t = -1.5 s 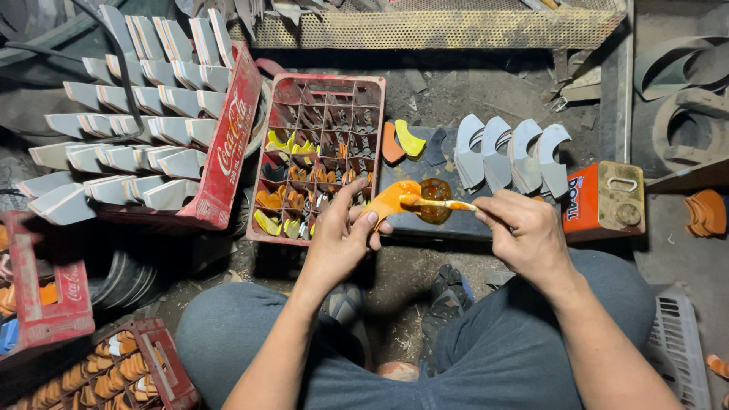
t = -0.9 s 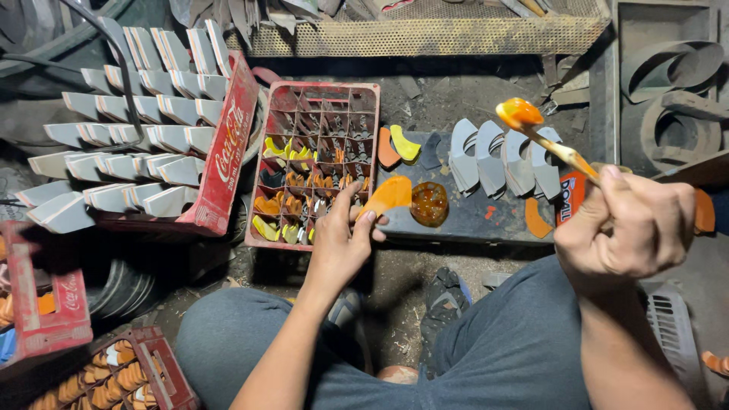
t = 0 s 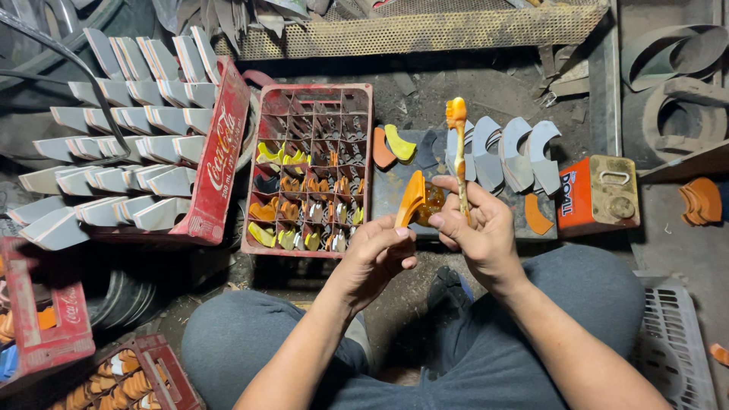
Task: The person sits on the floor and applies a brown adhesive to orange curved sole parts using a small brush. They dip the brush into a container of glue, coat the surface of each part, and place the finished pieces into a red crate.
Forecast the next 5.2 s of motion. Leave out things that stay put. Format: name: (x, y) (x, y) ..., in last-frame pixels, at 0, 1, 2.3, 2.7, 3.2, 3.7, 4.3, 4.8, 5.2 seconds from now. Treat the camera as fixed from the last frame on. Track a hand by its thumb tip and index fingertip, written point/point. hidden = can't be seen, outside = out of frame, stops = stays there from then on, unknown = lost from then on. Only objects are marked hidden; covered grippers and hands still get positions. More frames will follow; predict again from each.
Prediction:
glue-coated toothbrush: (460, 169) (472, 168) (444, 189) (446, 188) (435, 191) (439, 193) (449, 189) (445, 207) (439, 212)
stack of curved orange sole pieces: (411, 200) (409, 209) (423, 212) (426, 214) (426, 216) (429, 218) (433, 216) (385, 190) (392, 197)
left hand: (402, 227)/(411, 228) (388, 218)/(419, 245) (411, 233)/(420, 251) (417, 243)/(426, 257) (419, 246)/(421, 254) (421, 246)/(438, 242) (419, 244)/(414, 245) (374, 213)/(382, 228) (376, 219)/(381, 233)
right hand: (436, 217)/(436, 183) (460, 210)/(453, 204) (425, 222)/(434, 210) (427, 221)/(435, 210) (417, 228)/(439, 203) (418, 227)/(452, 189) (430, 219)/(461, 188) (469, 222)/(465, 223) (462, 225)/(459, 218)

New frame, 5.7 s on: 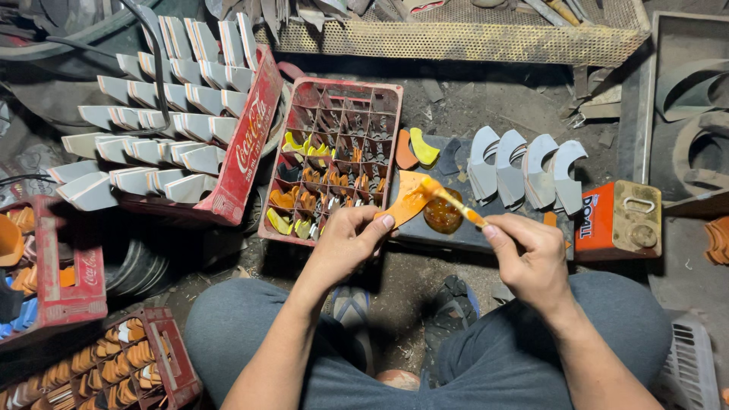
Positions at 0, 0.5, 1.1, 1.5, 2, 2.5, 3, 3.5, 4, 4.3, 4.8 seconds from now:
glue-coated toothbrush: (467, 212) (455, 229) (454, 232) (457, 223) (473, 208) (456, 228) (455, 226) (466, 213) (459, 219) (458, 216) (448, 230)
stack of curved orange sole pieces: (409, 198) (412, 207) (414, 209) (415, 215) (414, 206) (406, 201) (407, 205) (404, 203) stops
left hand: (390, 220)/(393, 234) (390, 226)/(391, 237) (393, 229)/(391, 235) (392, 234)/(389, 235) (390, 227)/(389, 228) (387, 221)/(383, 232) (387, 225)/(383, 236) (386, 221)/(381, 238) stops
right hand: (486, 230)/(481, 222) (483, 238)/(480, 233) (480, 239)/(476, 234) (480, 234)/(479, 229) (488, 226)/(486, 222) (481, 237)/(477, 232) (478, 237)/(475, 232) (485, 228)/(483, 225) (481, 233)/(479, 230) (476, 233)/(472, 230) (471, 239)/(470, 237)

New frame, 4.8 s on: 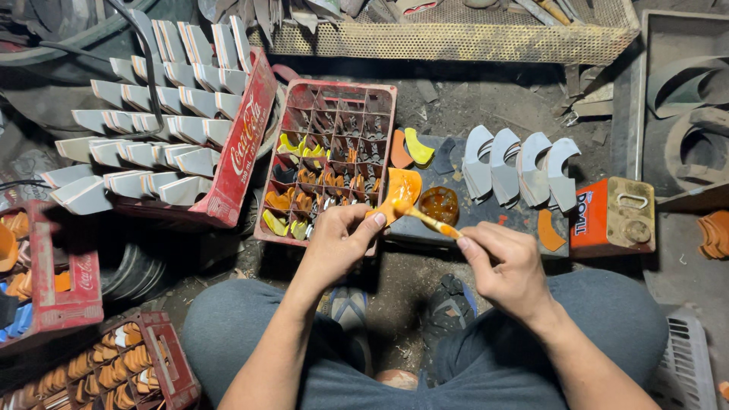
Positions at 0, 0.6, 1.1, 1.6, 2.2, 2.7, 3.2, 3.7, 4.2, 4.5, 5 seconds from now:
glue-coated toothbrush: (443, 228) (450, 226) (536, 182) (479, 195) (469, 197) (462, 208) (451, 217) (463, 193) (429, 220) (429, 221) (441, 212)
stack of curved orange sole pieces: (399, 196) (402, 205) (411, 215) (404, 180) (425, 203) (432, 232) (431, 249) (412, 217) (390, 191) stops
left hand: (382, 216)/(382, 230) (382, 226)/(380, 236) (388, 234)/(386, 236) (408, 209)/(422, 222) (431, 237)/(442, 238) (405, 250)/(429, 194) (410, 255)/(423, 223) (405, 233)/(396, 204) (389, 206)/(372, 180) (391, 209)/(374, 184) (392, 209)/(372, 188)
right hand: (466, 237)/(465, 235) (472, 238)/(469, 233) (556, 200)/(559, 195) (452, 219)/(446, 215) (441, 224)/(442, 220) (447, 243)/(447, 243) (443, 253)/(444, 256) (474, 213)/(467, 221) (451, 229)/(447, 243) (448, 226)/(445, 247) (455, 218)/(450, 239)

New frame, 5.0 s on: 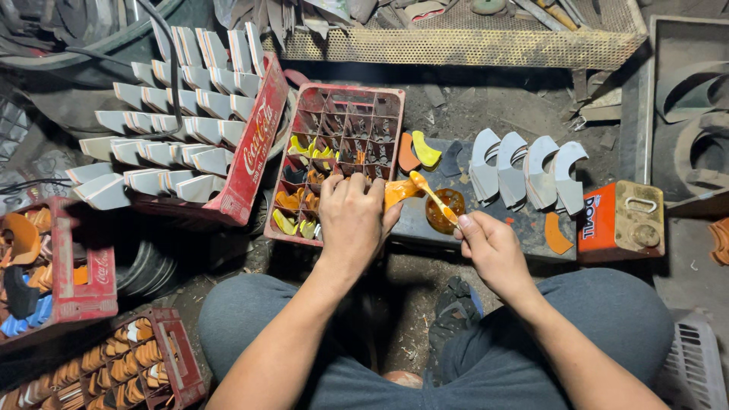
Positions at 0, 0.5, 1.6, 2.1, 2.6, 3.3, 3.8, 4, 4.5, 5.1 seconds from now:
glue-coated toothbrush: (448, 213) (433, 216) (430, 215) (432, 216) (434, 216) (432, 214) (487, 177) (563, 152) (444, 202) (534, 148)
right hand: (461, 219)/(456, 240) (451, 222)/(447, 242) (447, 221)/(443, 241) (445, 221)/(444, 241) (446, 219)/(444, 237) (447, 222)/(444, 241) (494, 189)/(501, 197) (572, 173)/(575, 179) (457, 212)/(459, 219) (538, 169)/(547, 177)

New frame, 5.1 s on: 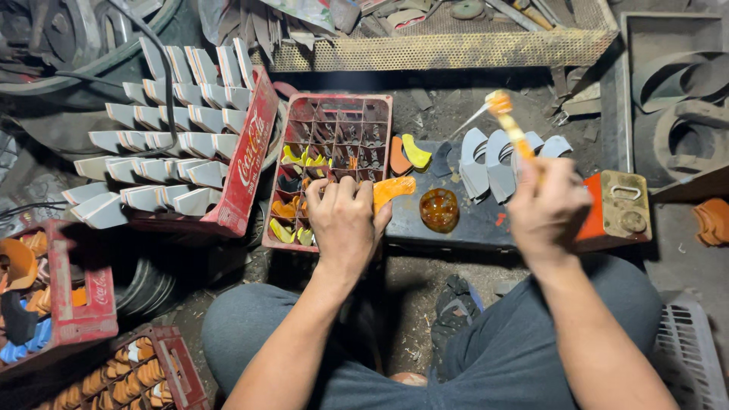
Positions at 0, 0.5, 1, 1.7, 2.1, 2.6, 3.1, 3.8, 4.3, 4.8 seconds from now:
glue-coated toothbrush: (521, 142) (510, 173) (524, 151) (427, 211) (432, 210) (437, 209) (440, 197) (443, 197) (440, 211) (443, 198)
stack of curved orange sole pieces: (387, 189) (388, 177) (369, 173) (367, 218) (372, 226) (383, 217) (386, 214) (390, 216) (390, 217) (391, 223)
left hand: (390, 206)/(369, 191) (390, 190)/(369, 166) (361, 184)/(387, 177) (342, 221)/(379, 207) (349, 224)/(378, 215) (362, 217)/(392, 213) (365, 211)/(397, 210) (370, 211)/(402, 212) (369, 213)/(402, 212) (372, 219)/(403, 220)
right hand: (526, 162)/(536, 169) (515, 184)/(532, 187) (539, 157)/(518, 172) (446, 215)/(441, 219) (451, 211)/(448, 216) (456, 213)/(452, 213) (456, 203)/(453, 205) (458, 202)/(458, 204) (458, 208)/(456, 208) (459, 200)/(458, 198)

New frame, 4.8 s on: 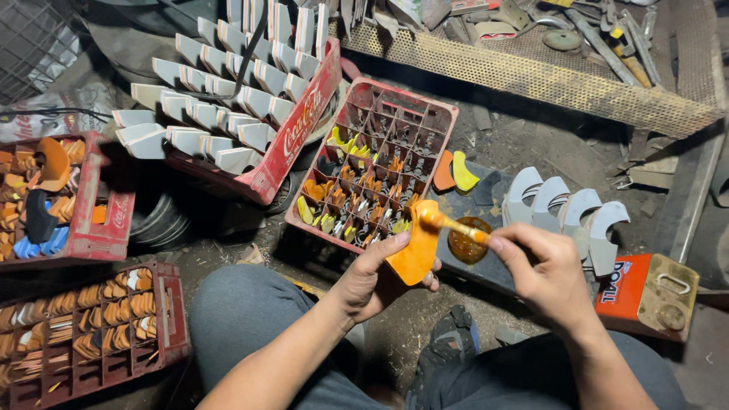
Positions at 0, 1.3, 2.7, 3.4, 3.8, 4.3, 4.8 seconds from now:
glue-coated toothbrush: (478, 236) (483, 236) (659, 186) (542, 222) (511, 232) (516, 236) (531, 201)
stack of curved orange sole pieces: (418, 245) (419, 256) (422, 260) (446, 233) (436, 231) (437, 235) (448, 219)
left hand: (400, 235)/(430, 245) (403, 244)/(432, 255) (408, 254)/(427, 275) (443, 248)/(423, 219) (428, 244)/(416, 217) (421, 249)/(414, 222) (390, 227)/(351, 178)
right hand: (495, 244)/(495, 241) (500, 244)/(499, 241) (668, 215)/(691, 217) (496, 246)/(504, 214) (485, 236)/(458, 255) (473, 238)/(462, 256) (484, 219)/(484, 229)

